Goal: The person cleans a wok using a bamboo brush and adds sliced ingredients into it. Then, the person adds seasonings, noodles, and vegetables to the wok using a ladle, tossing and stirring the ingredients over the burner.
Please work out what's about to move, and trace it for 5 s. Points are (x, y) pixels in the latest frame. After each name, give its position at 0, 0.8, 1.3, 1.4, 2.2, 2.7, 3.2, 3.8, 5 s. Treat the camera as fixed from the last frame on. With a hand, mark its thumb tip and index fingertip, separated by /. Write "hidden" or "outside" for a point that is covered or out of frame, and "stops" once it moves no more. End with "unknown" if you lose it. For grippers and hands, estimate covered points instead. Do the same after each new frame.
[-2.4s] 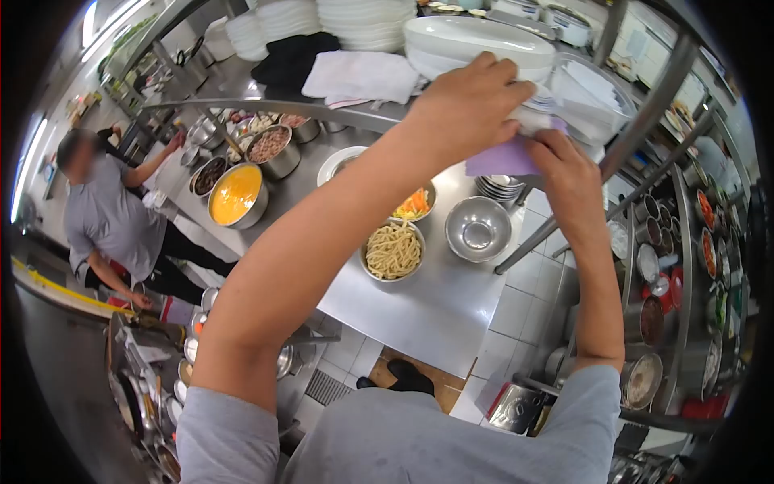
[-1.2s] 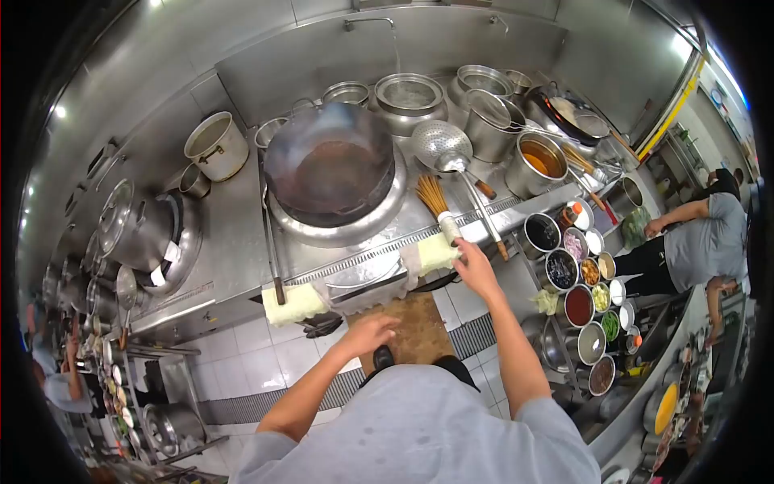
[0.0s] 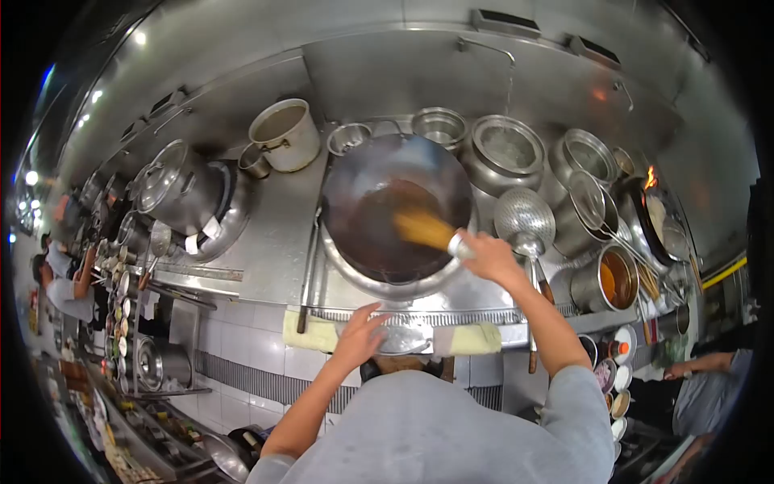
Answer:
large dark wok: (397, 208) (397, 208) (397, 208) (397, 208) (397, 226) (417, 208) (395, 225) (390, 223) (393, 218)
bamboo wok brush: (435, 234) (415, 180) (435, 257) (480, 212) (411, 286) (470, 232) (489, 262) (487, 269) (390, 317)
left hand: (382, 330)/(387, 315) (375, 302)/(379, 283) (361, 333)/(364, 322) (379, 308)/(381, 297) (381, 299)/(370, 300) (428, 244)/(412, 250) (385, 297)/(370, 305) (327, 263)/(339, 281) (329, 229)/(322, 253)
right hand: (464, 261)/(460, 229) (414, 203)/(433, 181) (456, 279)/(458, 250) (495, 253)/(487, 218) (440, 313)/(438, 280) (487, 256)/(488, 230) (482, 284)/(498, 268) (486, 310)/(513, 287) (422, 346)/(424, 307)

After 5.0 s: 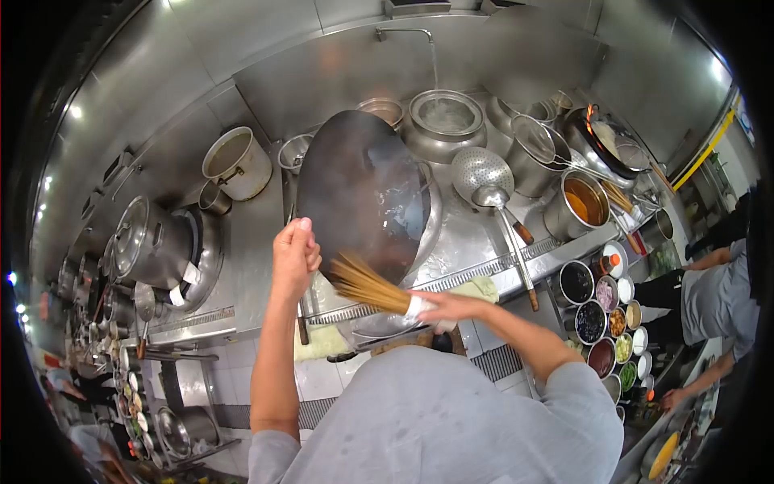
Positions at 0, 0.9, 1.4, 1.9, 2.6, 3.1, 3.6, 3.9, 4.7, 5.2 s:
bamboo wok brush: (385, 292) (452, 223) (461, 258) (405, 237) (360, 255) (357, 260) (403, 188) (404, 192) (419, 170) (456, 263)
left hand: (305, 214)/(305, 239) (324, 264)/(335, 275) (424, 277)/(418, 269) (428, 281)/(419, 260) (390, 297)/(383, 276) (388, 303)/(381, 291) (376, 260)/(370, 246) (371, 263)/(371, 261) (361, 312)/(360, 294) (354, 323)/(353, 310)
right hand: (423, 309)/(412, 273) (449, 248)/(467, 233) (466, 285)/(474, 272) (515, 250)/(519, 246) (501, 265)/(503, 263) (469, 297)/(475, 276) (415, 234)/(412, 213) (426, 197)/(418, 175) (435, 192)/(440, 164) (523, 281)/(535, 270)

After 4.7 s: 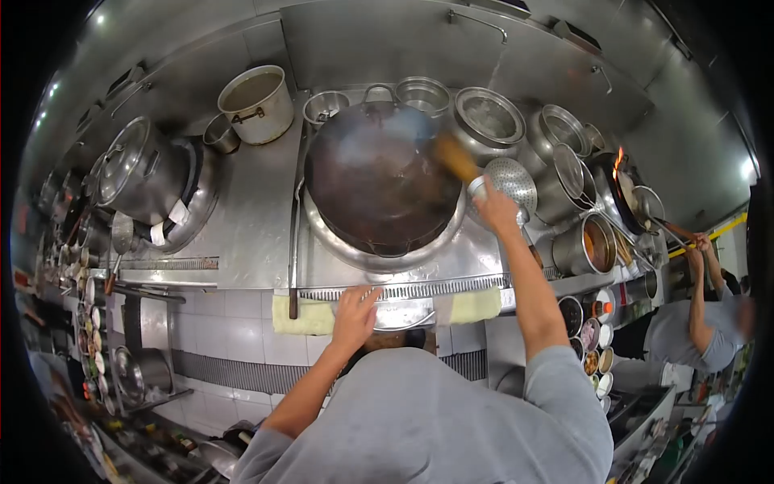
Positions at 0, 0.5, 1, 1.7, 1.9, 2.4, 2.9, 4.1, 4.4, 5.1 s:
bamboo wok brush: (463, 169) (467, 269) stops
long steel ladle with wooden grip: (520, 224) (524, 258) (557, 190) (619, 285) (610, 286) (610, 283) (536, 247) (422, 250) stops
left hand: (374, 306)/(379, 288) (364, 316)/(367, 302) (412, 263)/(400, 264) (411, 255)/(403, 256) (410, 272)/(410, 251) (405, 281)/(411, 250) (400, 276)/(407, 251) (431, 341)/(428, 322) (486, 357)/(491, 350) (488, 373)/(492, 368)
right hand: (475, 198)/(488, 172) (524, 304)/(538, 298) (525, 259)/(532, 253) (599, 304)/(601, 307) (593, 308)/(595, 308) (599, 295)/(599, 299) (549, 286)/(534, 268) (596, 341)/(597, 336) (591, 326)/(593, 323) (585, 327)/(587, 322)

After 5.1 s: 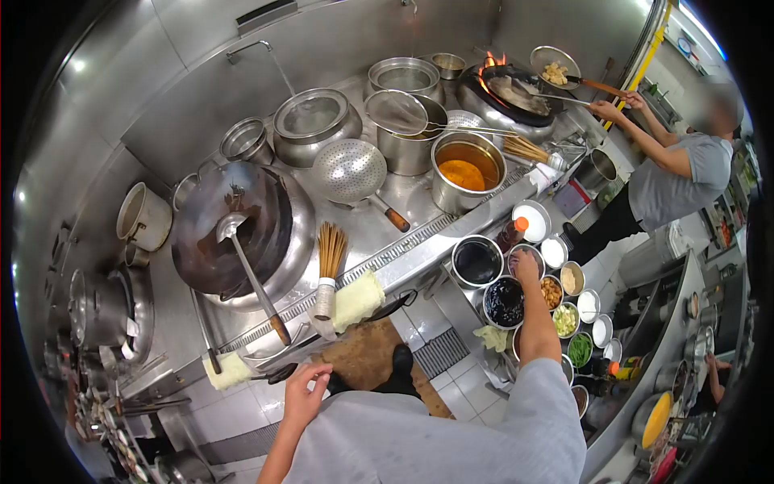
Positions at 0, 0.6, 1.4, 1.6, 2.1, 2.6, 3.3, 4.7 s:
handful of chopped red onion: (522, 259) (545, 229) (182, 239) (178, 236) hidden hidden hidden hidden
small shallow steel dish: hidden hidden hidden outside outside outside outside (146, 325)
left hand: (325, 373)/(329, 365) (284, 402)/(288, 395) (204, 438)/(206, 435) (215, 447)/(217, 444) outside outside (304, 468)/(306, 462) (252, 445)/(253, 440)
right hand: (516, 258)/(516, 251) (534, 222)/(534, 222) (191, 258)/(179, 235) (187, 257)/(174, 235) (202, 333)/(187, 313) outside outside (163, 330)/(170, 326)

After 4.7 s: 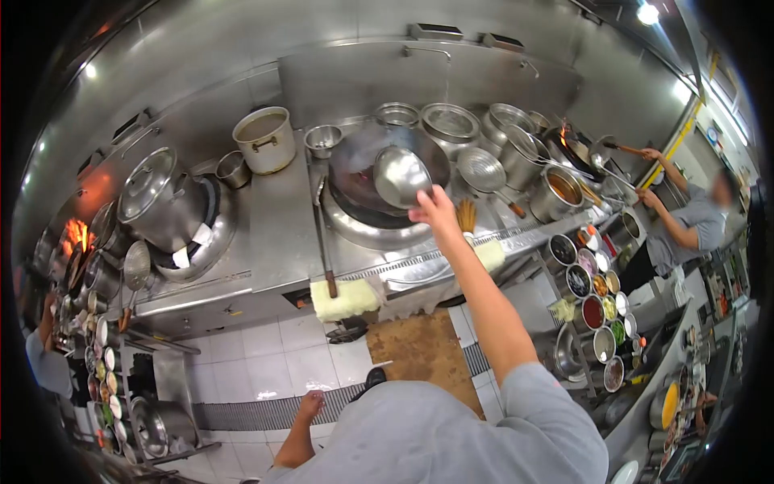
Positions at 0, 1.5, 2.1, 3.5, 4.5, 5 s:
long steel ladle with wooden grip: (436, 207) (436, 207) (436, 207) (426, 193) (418, 190) (489, 210)
left hand: (322, 394)/(322, 390) (448, 399)/(450, 395) (398, 390)/(398, 385) (333, 376)/(335, 372) (334, 376)/(337, 371) (338, 369)/(338, 365)

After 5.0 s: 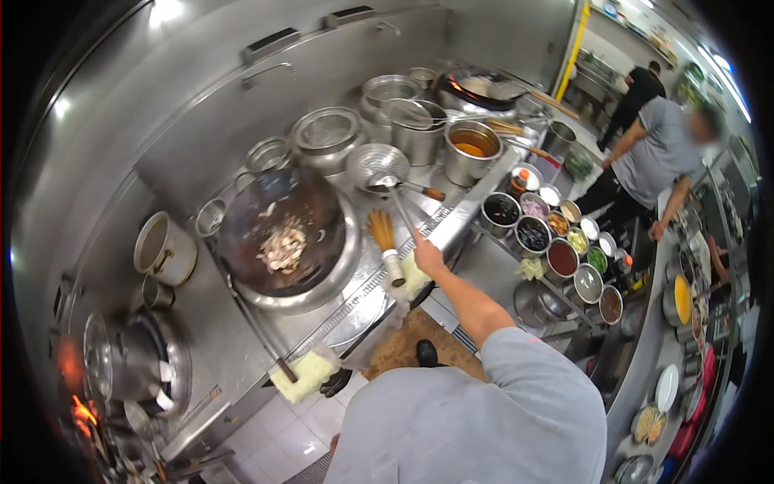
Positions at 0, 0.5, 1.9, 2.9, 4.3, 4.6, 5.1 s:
long steel ladle with wooden grip: (400, 212) (408, 225) (408, 225) (408, 225) (160, 229) (155, 252) (152, 237)
bottle with orange cap: (518, 184) (517, 179) (365, 218) (523, 187) hidden hidden hidden
left hand: (341, 430)/(339, 425) (336, 411)/(337, 408) (358, 454)/(357, 452) (339, 411)/(335, 404) (287, 460)/(284, 456) (314, 474)/(320, 474) (296, 467)/(296, 465)
right hand: (414, 247)/(417, 226) (511, 177)/(516, 167) (377, 227)/(371, 204) (509, 178)/(524, 177) (159, 246)/(162, 246) (152, 265)/(154, 266) (141, 240)/(143, 244)

